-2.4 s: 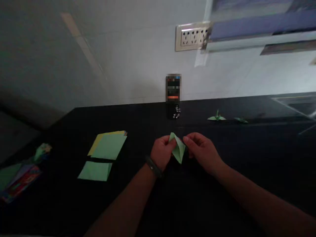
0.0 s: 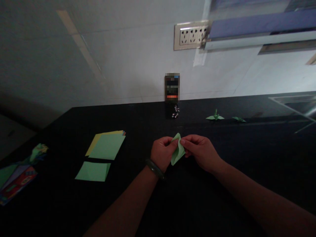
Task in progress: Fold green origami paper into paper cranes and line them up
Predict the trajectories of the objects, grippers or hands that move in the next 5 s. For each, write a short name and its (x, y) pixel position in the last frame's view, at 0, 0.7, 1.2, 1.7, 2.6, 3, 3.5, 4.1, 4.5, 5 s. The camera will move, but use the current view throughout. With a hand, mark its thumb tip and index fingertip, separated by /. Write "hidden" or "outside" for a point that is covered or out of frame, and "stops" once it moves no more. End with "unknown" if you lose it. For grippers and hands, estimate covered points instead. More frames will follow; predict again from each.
partly folded green origami paper: (177, 149) (177, 140) stops
left hand: (180, 139)/(179, 144) (189, 144)/(183, 142) (184, 144)/(180, 138) (184, 146)/(183, 139) (184, 146)/(183, 138) (184, 146)/(182, 138) (184, 146)/(183, 139) (182, 145)/(179, 136) (181, 145)/(179, 136) (183, 147)/(179, 136)
right hand: (180, 141)/(179, 144) (183, 138)/(183, 141) (183, 138)/(183, 142) (182, 139)/(180, 141) (184, 137)/(184, 140) (188, 133)/(186, 137) (189, 132)/(188, 139) (181, 142)/(182, 143) (182, 141)/(182, 147) (181, 141)/(183, 144)

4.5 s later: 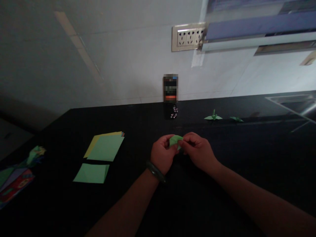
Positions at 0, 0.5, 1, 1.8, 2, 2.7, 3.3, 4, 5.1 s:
partly folded green origami paper: (176, 142) (177, 142) (177, 142) (180, 143) (180, 143) (180, 149) (177, 152) (179, 155) (179, 156)
left hand: (180, 145)/(177, 137) (182, 147)/(178, 136) (181, 147)/(177, 137) (181, 150)/(181, 140) (181, 150)/(180, 140) (181, 142)/(181, 143) (177, 142)/(178, 141) (180, 145)/(183, 145) (178, 143)/(180, 147)
right hand: (180, 142)/(181, 147) (180, 142)/(182, 144) (183, 137)/(183, 146) (184, 134)/(181, 138) (189, 132)/(181, 135) (182, 139)/(181, 144) (181, 140)/(179, 142) stops

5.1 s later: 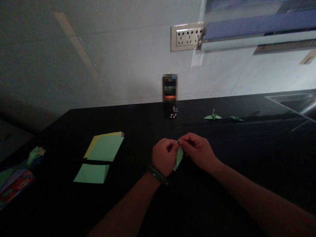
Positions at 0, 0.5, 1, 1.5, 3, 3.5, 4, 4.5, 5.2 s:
partly folded green origami paper: (178, 155) (175, 151) (178, 145) (180, 143) (179, 146) (179, 146) (180, 151) stops
left hand: (178, 143)/(179, 146) (175, 140)/(176, 140) (171, 134)/(174, 135) (178, 139)/(181, 141) (180, 141)/(178, 145) (179, 143)/(179, 146) (180, 142)/(181, 144) stops
right hand: (180, 142)/(179, 144) (175, 147)/(177, 148) (179, 141)/(181, 145) (181, 139)/(183, 143) stops

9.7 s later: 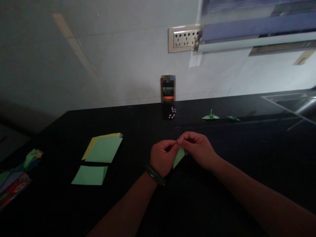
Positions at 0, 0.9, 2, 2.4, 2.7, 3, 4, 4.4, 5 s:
partly folded green origami paper: (179, 155) (179, 154) (175, 149) (174, 146) (176, 140) (170, 142) (175, 141) stops
left hand: (180, 144)/(182, 146) (182, 148)/(176, 135) (175, 138)/(175, 141) (162, 130)/(174, 135) (175, 137)/(178, 140) (170, 135)/(172, 138) (175, 138)/(177, 138) (176, 141)/(179, 138) (178, 140)/(180, 135)
right hand: (177, 141)/(180, 145) (176, 143)/(177, 142) (171, 153)/(176, 155) (173, 150)/(176, 153) (184, 143)/(177, 138) (178, 148)/(175, 143) (183, 137)/(181, 141) (183, 138)/(180, 129) (184, 138)/(178, 132)

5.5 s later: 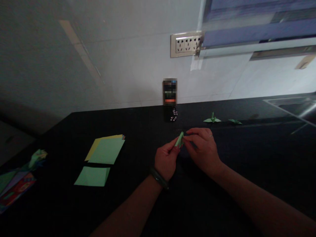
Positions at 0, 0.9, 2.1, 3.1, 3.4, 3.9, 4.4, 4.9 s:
left hand: (181, 146)/(182, 137) (179, 145)/(183, 137) (182, 146)/(180, 141) (179, 145)/(176, 140) (173, 138)/(176, 140) (172, 137)/(178, 142) stops
right hand: (186, 139)/(183, 140) (186, 139)/(184, 138) (183, 144)/(181, 144) (179, 151)/(173, 148) (181, 149)/(173, 143) (182, 151)/(174, 148) (181, 152)/(176, 151) (180, 150)/(176, 148)

